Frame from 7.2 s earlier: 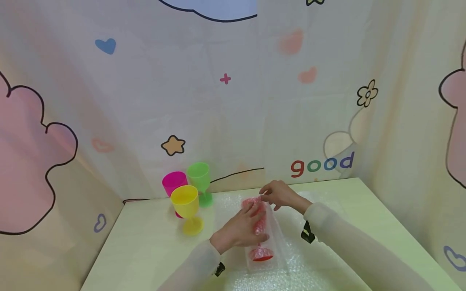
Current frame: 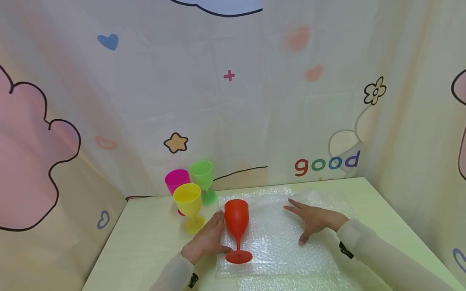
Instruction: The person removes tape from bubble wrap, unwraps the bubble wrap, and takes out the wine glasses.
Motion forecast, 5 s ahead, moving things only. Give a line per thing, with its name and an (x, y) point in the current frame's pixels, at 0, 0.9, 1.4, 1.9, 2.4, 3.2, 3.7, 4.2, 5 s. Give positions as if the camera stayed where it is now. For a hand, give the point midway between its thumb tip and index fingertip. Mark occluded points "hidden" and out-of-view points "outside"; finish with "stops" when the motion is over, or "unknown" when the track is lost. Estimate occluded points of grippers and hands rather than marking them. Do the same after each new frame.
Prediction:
red plastic wine glass: (237, 229) (236, 229) (236, 229) (236, 229) (238, 233) (238, 227) (216, 216) (193, 213) (162, 213)
left hand: (232, 225) (230, 229) (239, 237) (241, 242) (241, 248) (238, 244) (222, 234) (203, 229) (177, 224)

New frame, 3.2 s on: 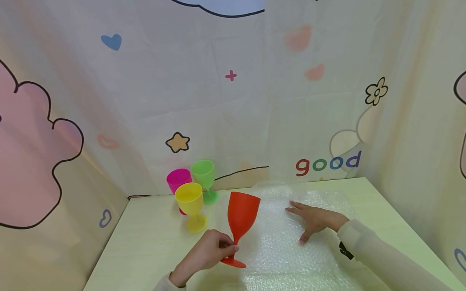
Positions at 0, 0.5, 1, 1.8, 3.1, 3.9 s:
red plastic wine glass: (240, 226) (218, 215) (194, 212) (164, 212) stops
left hand: (239, 243) (224, 233) (205, 228) (179, 223) stops

